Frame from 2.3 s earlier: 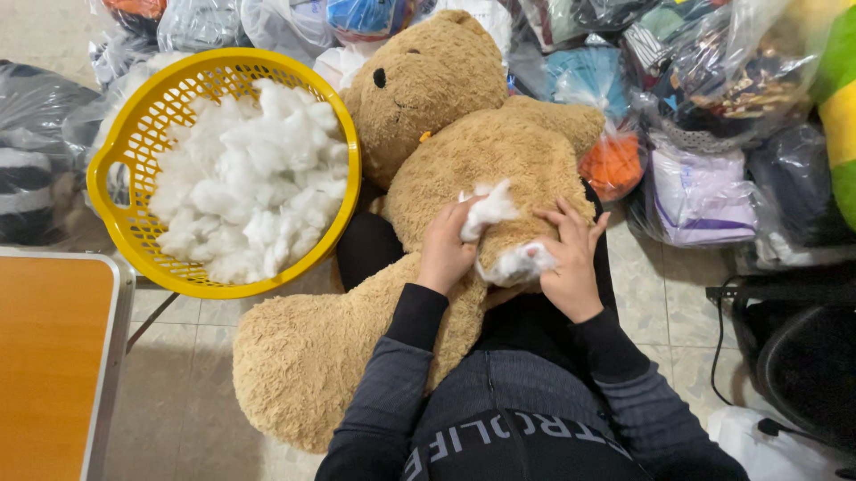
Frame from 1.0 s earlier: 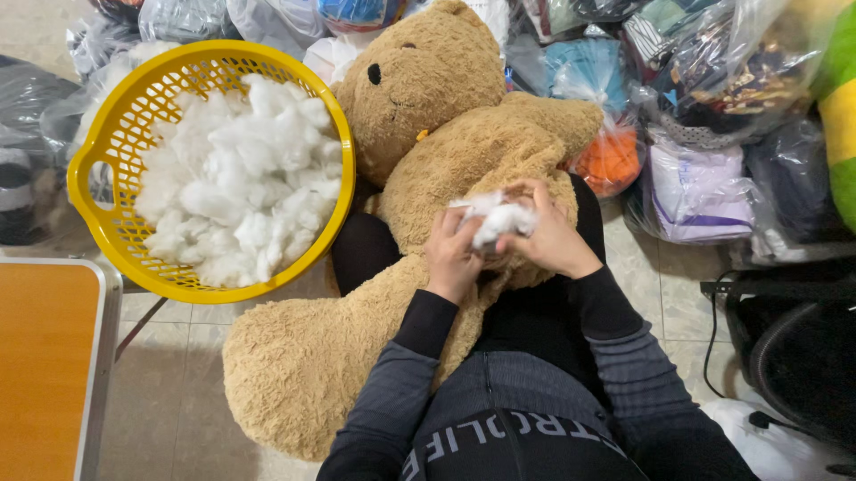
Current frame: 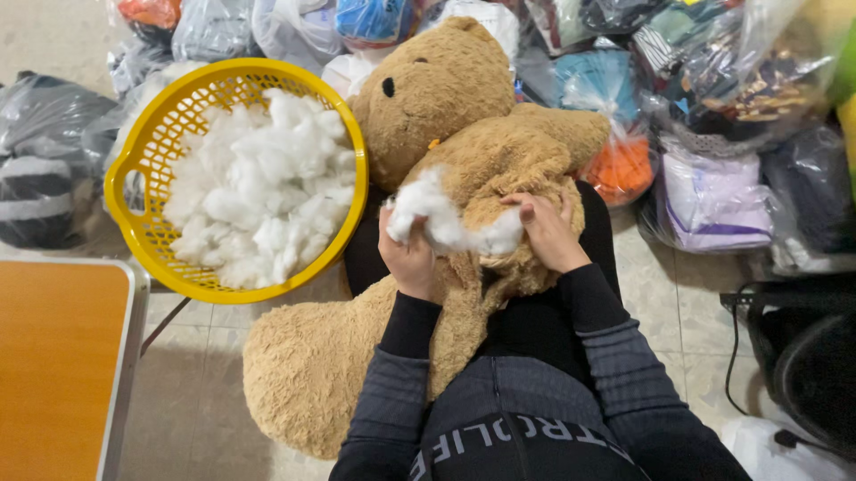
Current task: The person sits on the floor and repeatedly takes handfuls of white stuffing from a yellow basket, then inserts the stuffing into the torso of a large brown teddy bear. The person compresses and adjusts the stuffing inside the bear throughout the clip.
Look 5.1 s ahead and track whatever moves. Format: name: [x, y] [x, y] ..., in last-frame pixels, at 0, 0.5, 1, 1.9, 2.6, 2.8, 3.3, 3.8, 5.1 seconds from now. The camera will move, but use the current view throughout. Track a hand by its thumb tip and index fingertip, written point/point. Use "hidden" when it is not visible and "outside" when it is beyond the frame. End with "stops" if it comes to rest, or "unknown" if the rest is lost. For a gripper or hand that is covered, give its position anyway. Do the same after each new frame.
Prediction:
large brown teddy bear: [461, 194] [452, 204] [421, 225] [430, 220] [473, 212] [481, 206] [479, 205] [475, 205] [482, 195]
clump of white stuffing: [428, 208] [345, 204] [231, 243] [237, 226] hidden hidden hidden hidden hidden
left hand: [418, 217]/[409, 202] [324, 208]/[332, 195] [202, 247]/[211, 249] [270, 229]/[214, 240] [530, 287]/[536, 267] [520, 273]/[528, 253] [506, 257]/[515, 229] [510, 255]/[510, 254] [477, 229]/[471, 236]
right hand: [527, 207]/[504, 203] [519, 207]/[503, 206] [488, 250]/[490, 226] [484, 290]/[466, 266] [542, 293]/[544, 219] [549, 245]/[545, 211] [536, 214]/[534, 217] [535, 217]/[534, 218] [524, 267]/[532, 213]

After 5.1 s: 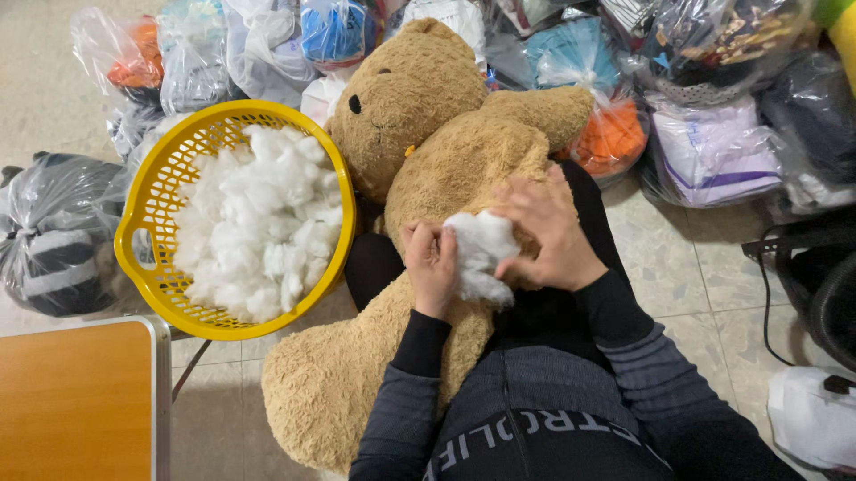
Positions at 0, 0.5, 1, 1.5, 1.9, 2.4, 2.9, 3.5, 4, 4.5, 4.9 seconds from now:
large brown teddy bear: [445, 198] [446, 193] [440, 203] [442, 202] [447, 201] [445, 215] [443, 216] [435, 210] [438, 210] [437, 210] [438, 194]
clump of white stuffing: [479, 247] [454, 229] [474, 243] [469, 242] [436, 241] [286, 229] [294, 215] hidden hidden hidden hidden
large clump of white stuffing: hidden hidden hidden hidden hidden [489, 246] [488, 247] [494, 252] [516, 246] [498, 245] [474, 236]
left hand: [450, 231]/[446, 239] [429, 224]/[416, 221] [456, 257]/[470, 220] [445, 255]/[448, 229] [422, 239]/[417, 221] [292, 245]/[260, 229] [337, 230]/[308, 222] [314, 220]/[285, 204] [508, 262]/[503, 234] [460, 254]/[472, 233] [429, 240]/[434, 223]
right hand: [497, 261]/[495, 207] [479, 251]/[480, 218] [496, 243]/[492, 230] [478, 272]/[481, 224] [480, 267]/[487, 224] [481, 268]/[493, 227] [481, 272]/[494, 230] [497, 289]/[497, 202] [498, 281]/[512, 192] [500, 286]/[505, 191] [495, 284]/[493, 201]

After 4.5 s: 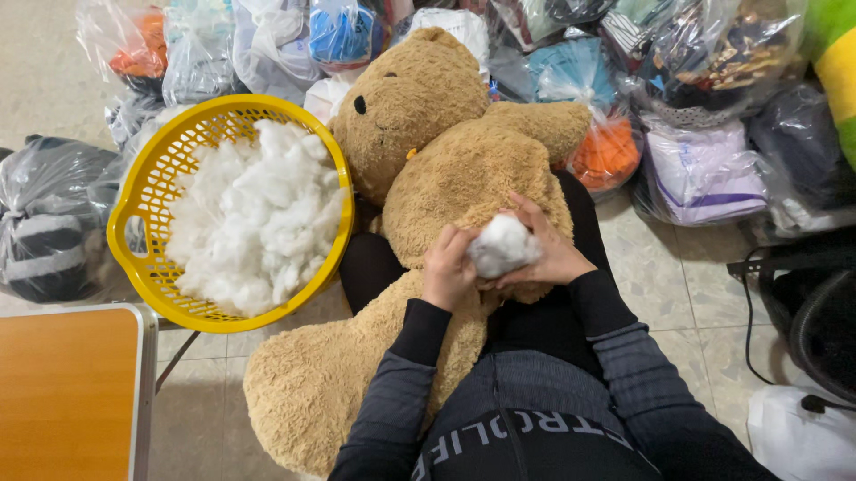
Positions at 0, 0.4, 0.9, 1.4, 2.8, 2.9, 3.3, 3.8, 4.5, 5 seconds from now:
large brown teddy bear: [444, 207] [445, 192] [448, 192] [445, 200] [447, 186] [446, 186] [442, 190] [453, 196] [421, 242] [421, 242]
large clump of white stuffing: [503, 246] [478, 235] [485, 234] [479, 249] [481, 219] [484, 223] [481, 222] [414, 197] [271, 205] [160, 207]
left hand: [465, 253]/[478, 232] [434, 236]/[441, 219] [477, 233]/[459, 204] [465, 251]/[471, 226] [427, 221]/[412, 194] [469, 256]/[438, 190] [476, 236]/[473, 218] [396, 215]/[390, 199] [191, 245]/[209, 234] [226, 261]/[194, 275]
right hand: [501, 286]/[512, 192] [497, 284]/[500, 202] [482, 267]/[505, 194] [467, 281]/[515, 188] [519, 232]/[511, 223] [515, 235]/[508, 225] [497, 241]/[502, 217] [482, 257]/[489, 206] [286, 271]/[280, 203] [289, 303]/[266, 261]

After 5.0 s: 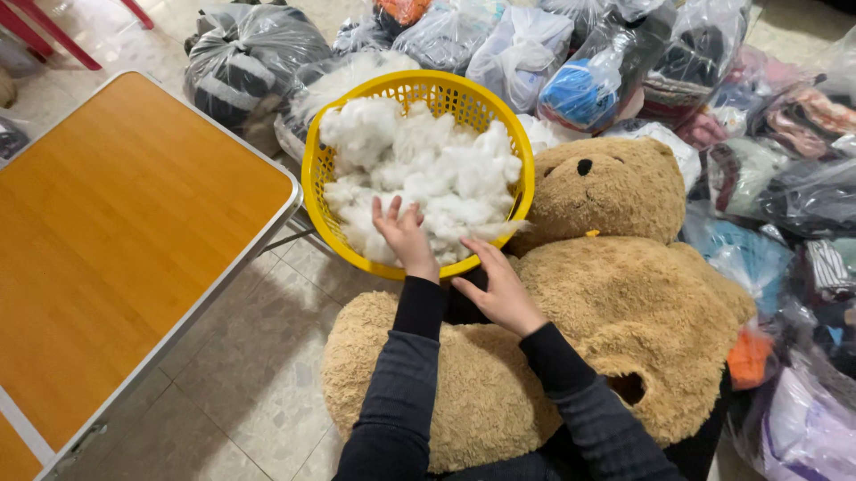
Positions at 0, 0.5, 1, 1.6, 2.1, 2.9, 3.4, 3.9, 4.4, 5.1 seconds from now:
large brown teddy bear: [568, 307] [597, 287] [604, 293] [606, 295] [606, 285] [610, 295] [617, 296] [627, 296] [612, 298] [612, 290]
left hand: [412, 207]/[377, 199] [588, 260]/[593, 245] [648, 358]/[662, 344] [639, 360]/[634, 350] [580, 297]/[590, 289] [646, 349]/[651, 336] [653, 381]/[654, 356] [648, 343]/[642, 341] [655, 307]/[643, 304] [642, 316]/[633, 313]
right hand: [455, 281]/[463, 236] [644, 325]/[652, 301] [680, 388]/[725, 361] [680, 367]/[693, 351] [683, 390]/[696, 369] [827, 477]/outside [732, 341]/[743, 325] [726, 368]/[738, 379] [621, 364]/[635, 357] [628, 379]/[624, 371]

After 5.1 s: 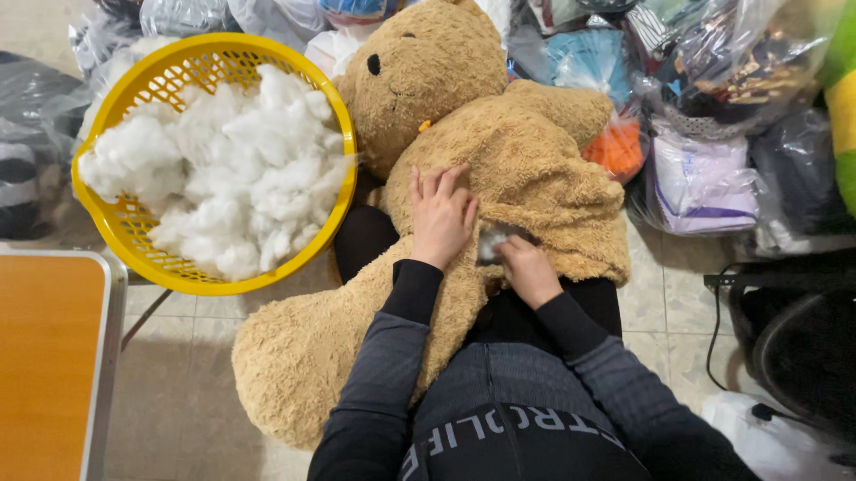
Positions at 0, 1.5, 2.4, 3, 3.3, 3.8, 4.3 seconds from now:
clump of white stuffing: [492, 243] [453, 202] [475, 211] [500, 229] [526, 213] [522, 210] [496, 208]
left hand: [475, 201]/[468, 203] [454, 203]/[446, 180] [474, 213]/[469, 187] [468, 217]/[464, 187] [518, 236]/[488, 169] [507, 206]/[494, 183] [477, 201]/[462, 181]
right hand: [505, 258]/[500, 252] [510, 256]/[516, 256] [515, 270]/[516, 269] [557, 234]/[561, 234] [552, 178]/[551, 173] [535, 210]/[553, 167] [542, 225]/[527, 205]

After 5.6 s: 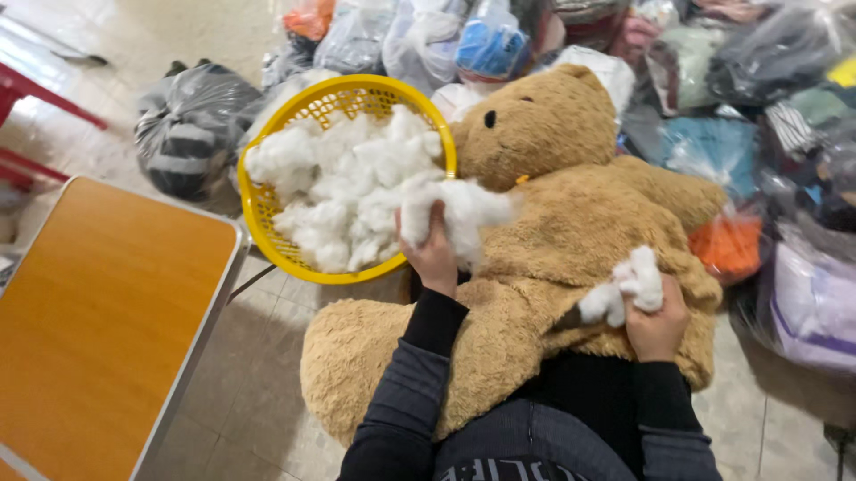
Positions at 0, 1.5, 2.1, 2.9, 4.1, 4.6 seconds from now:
large brown teddy bear: [528, 261] [528, 261] [528, 261] [528, 261] [547, 245] [540, 240]
clump of white stuffing: [455, 214] [383, 119] [383, 119] [383, 119] hidden hidden
small clump of white stuffing: [626, 287] [643, 296] [656, 305] [511, 241] hidden hidden
left hand: [438, 204]/[423, 191] [619, 341]/[632, 272] [594, 306]/[611, 294] [509, 252]/[502, 233] [593, 324]/[620, 281] [579, 267]/[596, 245]
right hand: [626, 285]/[640, 275] [652, 306]/[653, 280] [660, 302]/[676, 288] [528, 278]/[557, 227] [607, 329]/[604, 322] [573, 307]/[579, 304]

